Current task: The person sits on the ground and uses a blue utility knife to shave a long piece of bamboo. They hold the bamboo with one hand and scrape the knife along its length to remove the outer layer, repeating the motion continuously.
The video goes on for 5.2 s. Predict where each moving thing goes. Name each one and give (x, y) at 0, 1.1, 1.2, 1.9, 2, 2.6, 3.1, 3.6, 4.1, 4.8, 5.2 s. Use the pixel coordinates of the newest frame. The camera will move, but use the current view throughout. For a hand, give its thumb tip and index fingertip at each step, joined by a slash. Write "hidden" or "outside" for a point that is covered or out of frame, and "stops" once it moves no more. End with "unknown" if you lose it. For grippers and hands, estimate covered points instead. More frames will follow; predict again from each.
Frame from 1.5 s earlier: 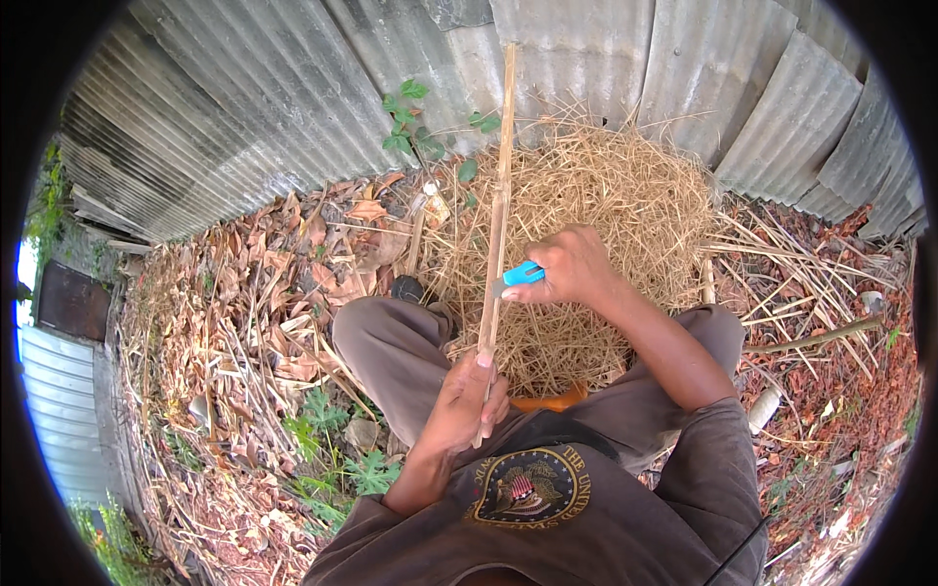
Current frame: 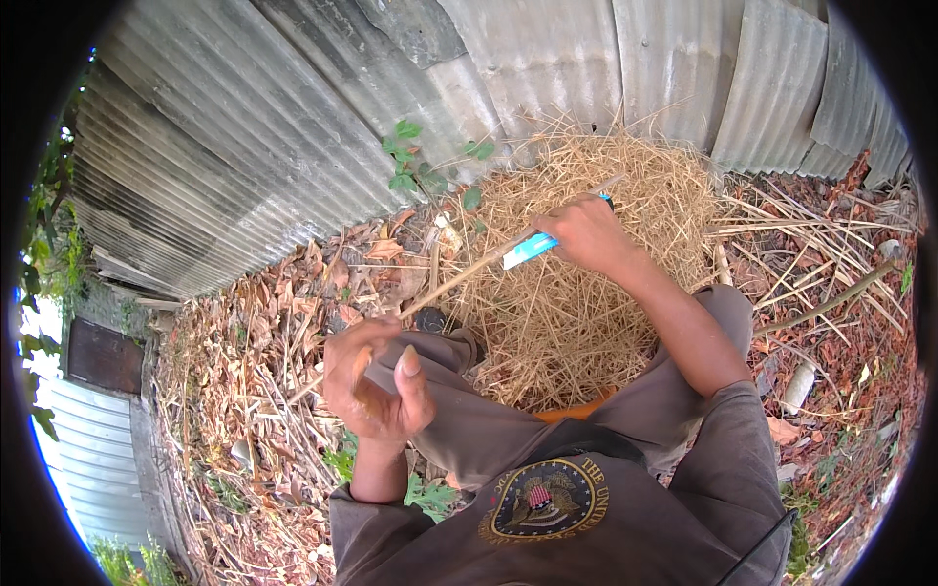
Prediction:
long bamboo strip: (457, 280) (479, 318) (479, 318) (506, 332) (515, 331) (497, 307) (501, 316) (512, 328) (486, 324) (502, 319) (510, 324)
blue utility knife: (536, 246) (505, 295) (505, 297) (535, 245) (550, 206) (555, 250) (524, 297) (538, 221) (553, 226) (525, 271) (546, 214)
left hand: (409, 344)/(378, 329) (488, 340)/(486, 351) (489, 340)/(486, 352) (511, 377)/(508, 390) (518, 384)/(515, 398) (491, 351)/(515, 360) (502, 361)/(517, 366) (516, 376)/(530, 385) (475, 360)/(503, 377) (495, 352)/(506, 384) (499, 350)/(507, 383)
right hand: (552, 234)/(544, 228) (491, 320)/(538, 298) (491, 320)/(537, 297) (526, 262)/(558, 230) (542, 210)/(581, 201) (537, 262)/(585, 260) (513, 323)/(553, 287) (533, 214)/(572, 213) (536, 236)/(572, 241) (515, 272)/(556, 252) (535, 240)/(563, 205)

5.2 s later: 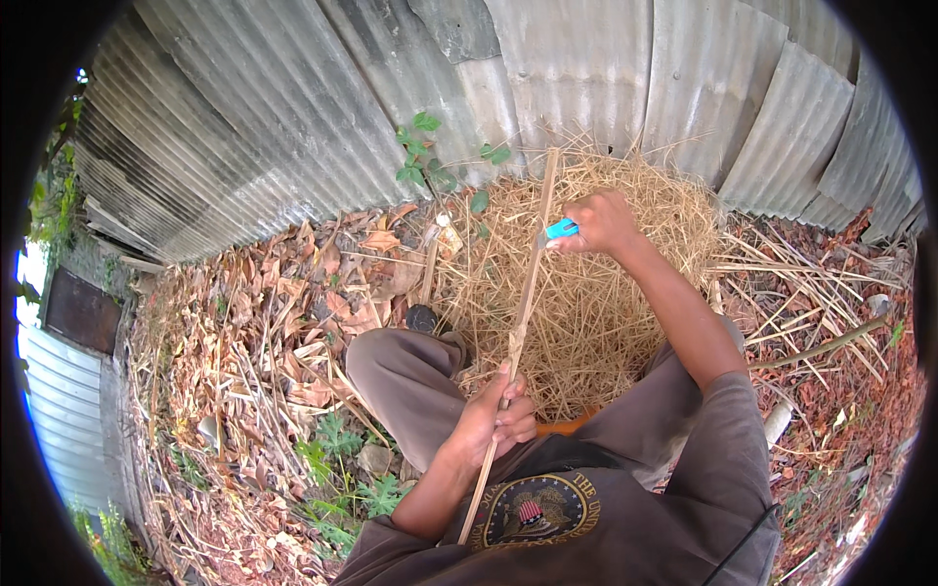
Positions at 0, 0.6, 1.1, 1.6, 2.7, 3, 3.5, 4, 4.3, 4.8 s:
long bamboo strip: (519, 337) (505, 351) (503, 299) (482, 314) (502, 309) (505, 311) (496, 308) (502, 295) (511, 293) (487, 298)
blue utility knife: (561, 230) (688, 170) (546, 287) (510, 282) (572, 256) (535, 290) (526, 256) (648, 178) (539, 285) (512, 284)
left hand: (504, 362)/(510, 396) (481, 398)/(486, 434) (496, 344)/(512, 360) (486, 357)/(496, 375) (499, 364)/(510, 380) (507, 363)/(511, 380) (505, 350)/(513, 366) (489, 332)/(500, 354) (491, 315)/(507, 341) (470, 326)/(485, 355)
right hand: (548, 255)/(578, 224) (670, 152)/(688, 181) (533, 302)/(576, 287) (502, 308)/(533, 264) (557, 270)/(594, 269) (522, 318)/(562, 284) (516, 274)/(551, 244) (624, 165)/(644, 202) (527, 305)/(571, 285) (500, 312)/(545, 278)

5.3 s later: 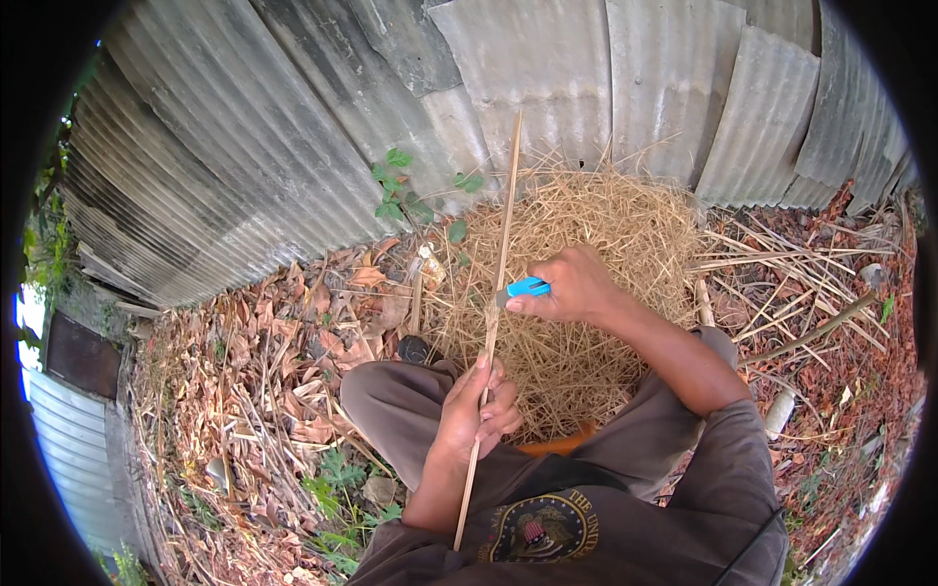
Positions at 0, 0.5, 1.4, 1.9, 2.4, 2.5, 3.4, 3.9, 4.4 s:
long bamboo strip: (491, 325) (496, 376) (501, 355) (483, 357) (529, 404) (486, 397) (491, 361) (510, 369) (495, 362)
blue utility knife: (528, 287) (550, 176) (530, 318) (505, 307) (639, 171) (630, 177) (523, 251) (555, 215) (561, 242)
left hand: (475, 355)/(492, 382) (491, 419)/(501, 445) (495, 397)/(498, 364) (486, 398)/(486, 367) (489, 459)/(499, 438) (472, 449)/(487, 437) (487, 413)/(500, 417) (510, 430)/(515, 399) (483, 415)/(482, 384)
right hand: (507, 315)/(549, 295) (532, 172)/(566, 194) (513, 344)/(561, 327) (493, 330)/(535, 300) (616, 154)/(632, 189) (625, 151)/(638, 187) (503, 275)/(547, 261) (561, 202)/(593, 218) (544, 246)/(584, 259)

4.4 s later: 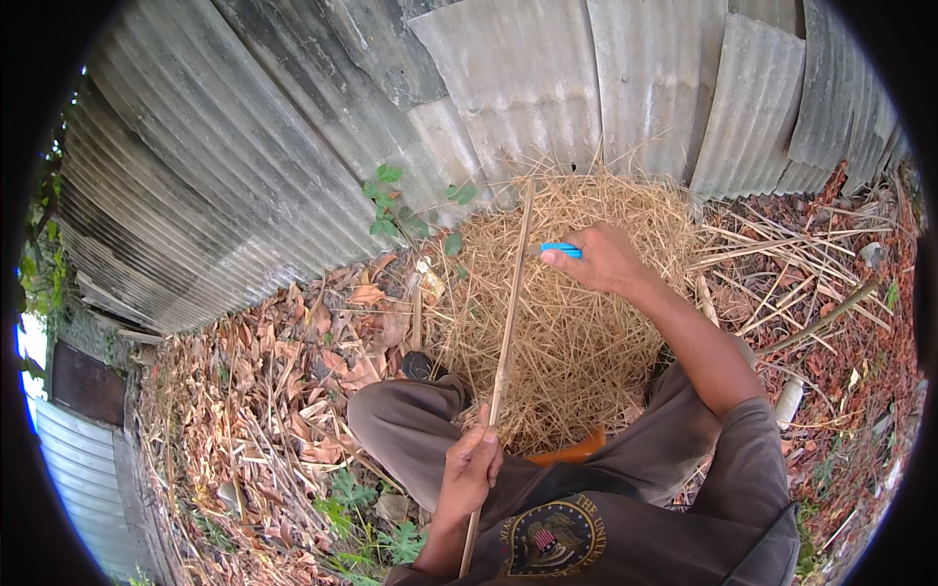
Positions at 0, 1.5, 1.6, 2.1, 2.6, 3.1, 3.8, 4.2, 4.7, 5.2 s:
long bamboo strip: (500, 378) (491, 391) (485, 377) (481, 380) (500, 385) (487, 372) (477, 366) (500, 375) (508, 378) (513, 369)
blue utility knife: (560, 251) (630, 188) (598, 209) (505, 351) (534, 261) (513, 304) (542, 307) (526, 351) (537, 233) (559, 215)
left hand: (490, 432)/(488, 400) (474, 451)/(489, 453) (475, 436)/(489, 430) (483, 437)/(471, 407) (494, 453)/(487, 429) (496, 438)/(485, 413) (469, 415)/(495, 405) (483, 415)/(506, 439) (496, 428)/(514, 453) (498, 436)/(515, 449)
right hand: (543, 256)/(584, 266) (607, 181)/(640, 212) (574, 210)/(613, 236) (495, 377)/(543, 348) (513, 282)/(564, 284) (504, 306)/(552, 292) (525, 324)/(567, 316) (514, 380)/(555, 350) (527, 236)/(566, 244) (531, 218)/(575, 235)

